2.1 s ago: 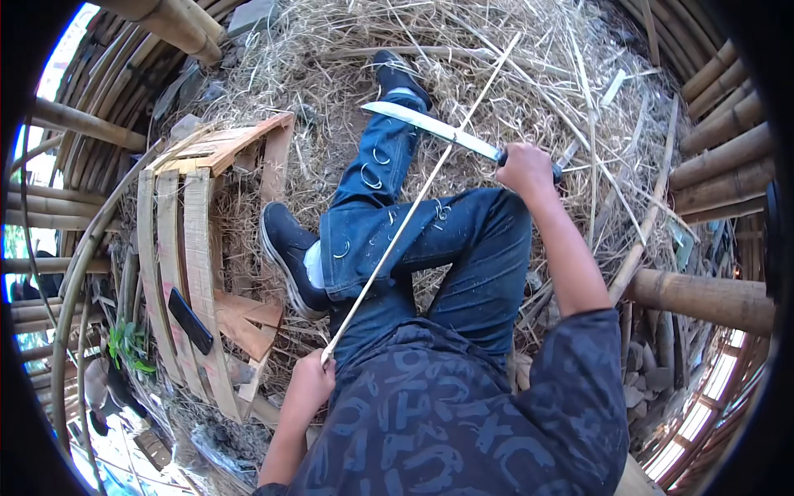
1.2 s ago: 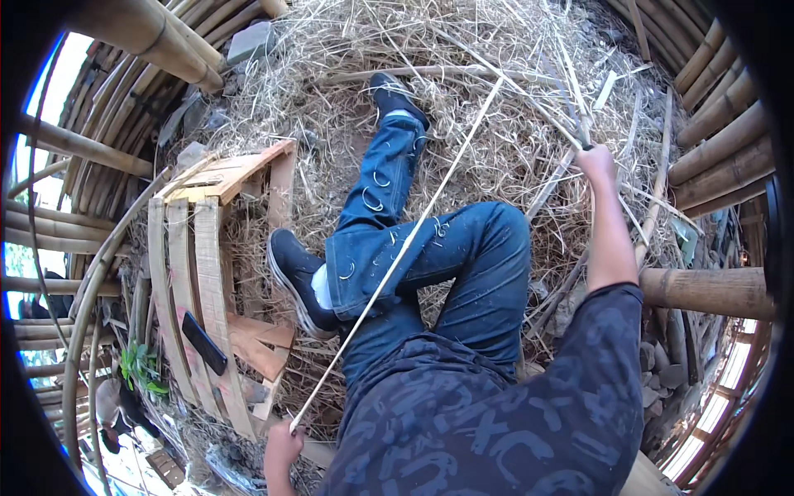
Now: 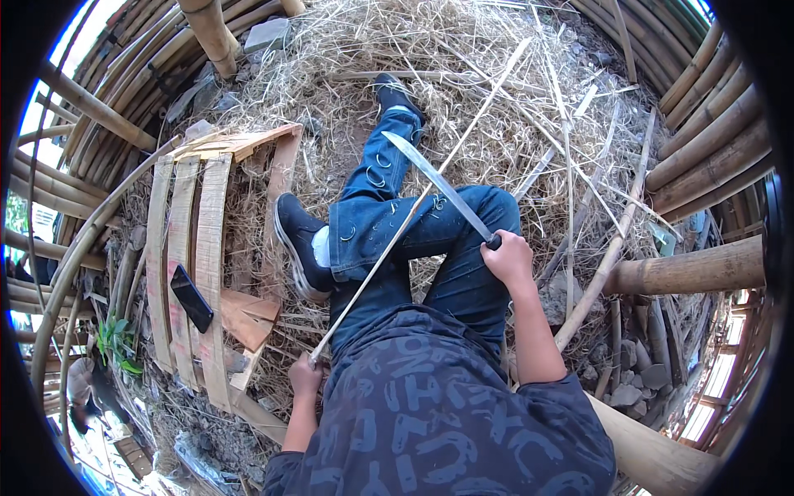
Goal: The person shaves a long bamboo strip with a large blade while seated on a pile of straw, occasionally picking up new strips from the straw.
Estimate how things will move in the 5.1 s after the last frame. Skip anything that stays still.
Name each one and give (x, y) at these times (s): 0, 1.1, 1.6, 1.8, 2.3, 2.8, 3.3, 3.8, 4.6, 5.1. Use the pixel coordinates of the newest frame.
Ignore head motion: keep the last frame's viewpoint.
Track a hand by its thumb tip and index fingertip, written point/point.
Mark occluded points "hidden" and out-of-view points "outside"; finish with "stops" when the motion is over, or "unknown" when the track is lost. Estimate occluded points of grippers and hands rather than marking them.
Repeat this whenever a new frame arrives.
machete with black handle: hidden (435, 184) (470, 154) (493, 144) (434, 173) (517, 146) (463, 163) (483, 140) (470, 161) (443, 154)
thin shaved bamboo strip: (419, 202) (425, 210) (432, 219) (434, 223) (433, 204) (440, 223) (418, 208) (416, 203) (415, 212) (407, 185)

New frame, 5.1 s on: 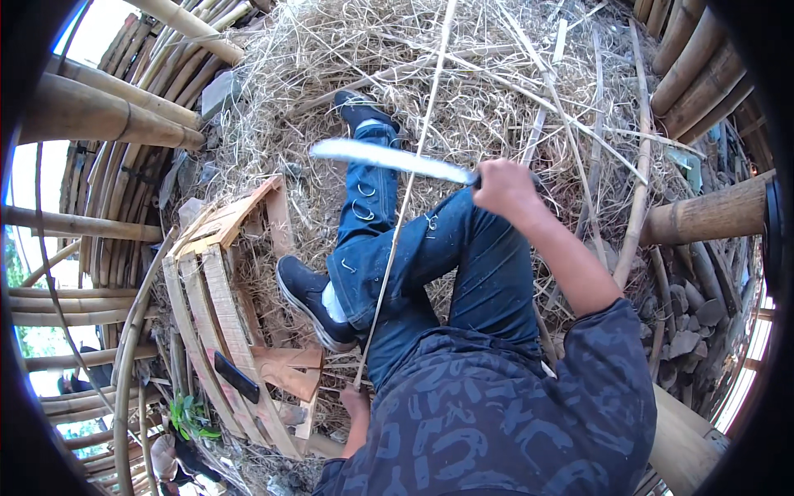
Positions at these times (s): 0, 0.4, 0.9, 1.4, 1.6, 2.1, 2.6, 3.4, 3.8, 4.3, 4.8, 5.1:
machete with black handle: (422, 165) (483, 136) (486, 143) (539, 131) (502, 218) (421, 262) (410, 287) (408, 258) (408, 257) (410, 247) stops
thin shaved bamboo strip: (408, 192) (434, 210) (435, 214) (451, 208) (427, 206) (396, 219) (378, 277) (356, 291) (344, 293) (333, 280) stops
left hand: (361, 386)/(358, 387) (362, 385)/(356, 385) (362, 385)/(356, 383) (358, 381)/(353, 375) (368, 379)/(363, 376) (382, 385)/(378, 387) (368, 413)/(359, 423) (317, 424)/(309, 422) (293, 424)/(289, 426) (276, 416)/(272, 415) stops
right hand: (482, 184)/(487, 176) (528, 166)/(534, 161) (533, 161)/(540, 156) (554, 183)/(565, 185) (508, 249)/(515, 248) (468, 298)/(474, 283) (440, 327)/(445, 324) (433, 302)/(435, 298) (426, 301)/(427, 298) (430, 293)/(431, 290) (425, 300)/(426, 296) (433, 294)/(434, 289)

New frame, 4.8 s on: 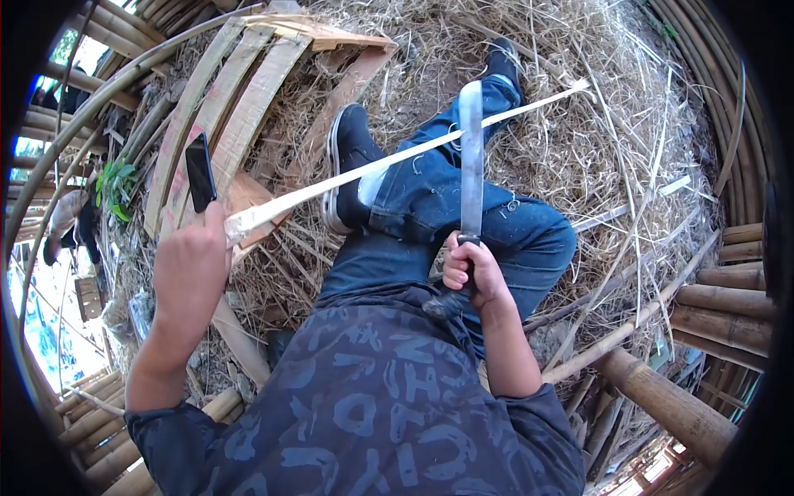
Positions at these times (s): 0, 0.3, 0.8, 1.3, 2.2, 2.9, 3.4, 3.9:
machete with black handle: (471, 198) (476, 197) (481, 199) (477, 194) (441, 195) (400, 210) (480, 192) (542, 257)
thin shaved bamboo strip: (404, 154) (405, 157) (397, 153) (396, 146) (392, 145) (388, 138) (385, 125) (422, 137)
left hand: (220, 237)/(217, 228) (219, 237)/(218, 233) (221, 224)/(218, 221) (219, 220)/(219, 221) (223, 213)/(222, 207) (235, 205)/(231, 199) (235, 194)/(226, 188) (221, 285)/(210, 286)
right hand: (453, 250)/(456, 247) (465, 251)/(467, 247) (462, 247)/(463, 244) (459, 237)/(460, 236) (436, 253)/(438, 248) (403, 277)/(403, 271) (461, 248)/(461, 242) (501, 338)/(482, 301)

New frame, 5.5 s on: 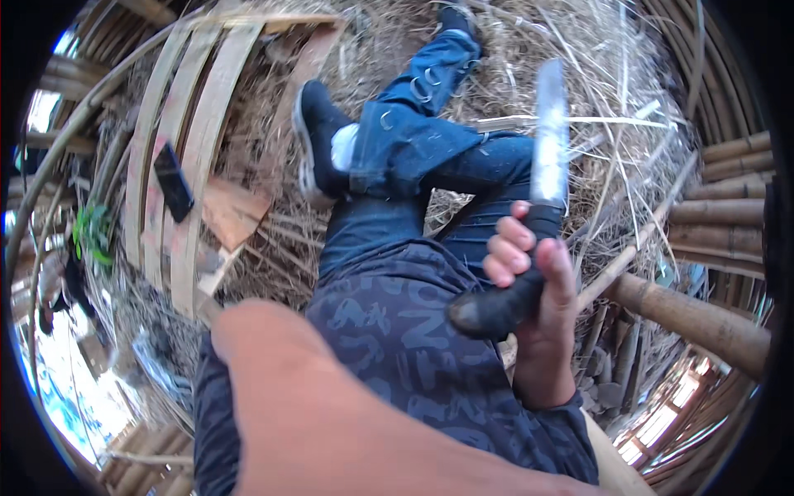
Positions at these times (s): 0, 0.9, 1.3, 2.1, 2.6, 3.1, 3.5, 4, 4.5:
machete with black handle: (548, 192) (595, 181) (588, 168) (556, 145) (552, 147) (553, 150) (579, 165) (642, 166) (598, 150)
thin shaved bamboo strip: (583, 119) (583, 119) (583, 119) (583, 119) (583, 119) (582, 122) (587, 127) (633, 174) (633, 174)
left hand: outside/(574, 450) (590, 420)/(618, 380) (649, 439)/(670, 384) (614, 396)/(720, 339) (566, 328)/(588, 396) (471, 133)/(455, 123) (510, 140)/(499, 139) (562, 224)/(574, 206) (391, 151)/(384, 119)
right hand: (545, 243)/(527, 206) (557, 200)/(570, 189) (563, 199)/(562, 183) (514, 174)/(527, 171) (514, 178)/(523, 175) (511, 178)/(522, 175) (514, 186)/(529, 188) (583, 210)/(599, 208) (554, 183)/(568, 182)

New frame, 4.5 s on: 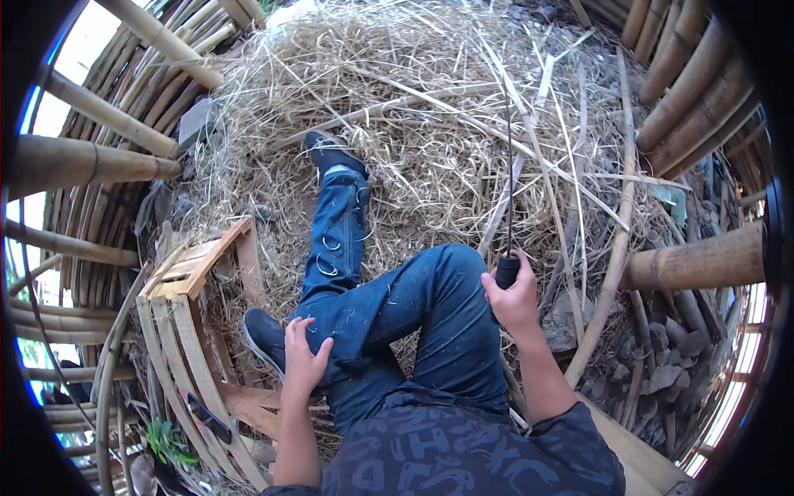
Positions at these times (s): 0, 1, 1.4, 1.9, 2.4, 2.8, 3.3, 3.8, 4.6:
machete with black handle: (510, 198) (438, 224) (436, 222) (453, 217) (513, 251) (605, 237) (632, 232) (568, 269) (479, 318)
wide flat bamboo strip: hidden (403, 113) (403, 112) (422, 106) (438, 85) (324, 50) (278, 58) (365, 125) (347, 217)
left hand: (330, 341)/(311, 319) (371, 120)/(368, 106) (360, 113)/(360, 108) (387, 101)/(384, 99) (426, 82)/(421, 76) (335, 40)/(329, 34) (182, 122)/(184, 117) (264, 199)/(259, 210) (386, 315)/(347, 297)
right hand: (483, 274)/(499, 257) (431, 294)/(448, 281) (432, 294)/(447, 281) (445, 286)/(460, 272) (501, 333)/(513, 314) (576, 296)/(586, 284) (612, 255)/(613, 259) (574, 271)/(571, 275) (483, 362)/(478, 343)

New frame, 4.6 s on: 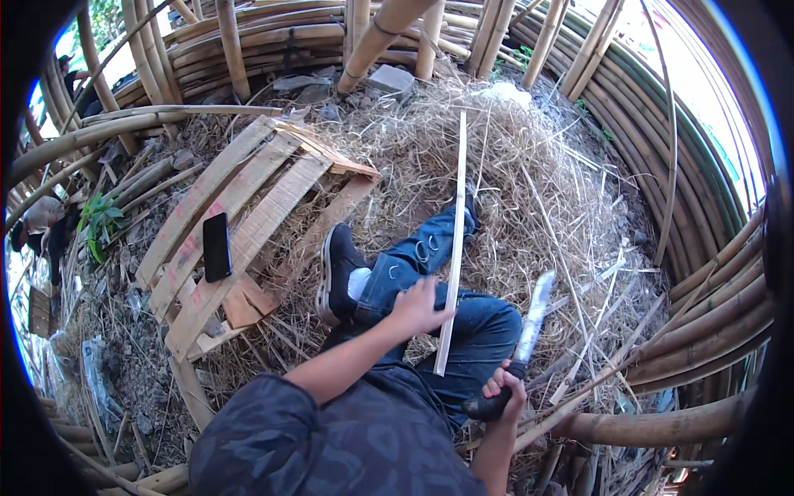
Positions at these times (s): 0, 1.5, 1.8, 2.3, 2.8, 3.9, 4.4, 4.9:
machete with black handle: (525, 345) (376, 306) (387, 295) (336, 308) (314, 314) (406, 259) (318, 291) (327, 300)
wide flat bamboo strip: (458, 242) (412, 253) (397, 258) (391, 261) (390, 260) (380, 259) (391, 267) (385, 271)
left hand: (453, 312)/(432, 281) (367, 380)/(348, 378) (340, 379)/(321, 372) (335, 379)/(318, 372) (332, 378)/(316, 370) (313, 381)/(298, 370) (348, 367)/(335, 380) (342, 363)/(335, 377)
right hand: (507, 374)/(507, 363) (396, 383)/(402, 360) (420, 361)/(425, 343) (397, 358)/(403, 347) (377, 365)/(389, 355) (440, 312)/(441, 303) (364, 357)/(380, 342) (391, 341)/(406, 329)

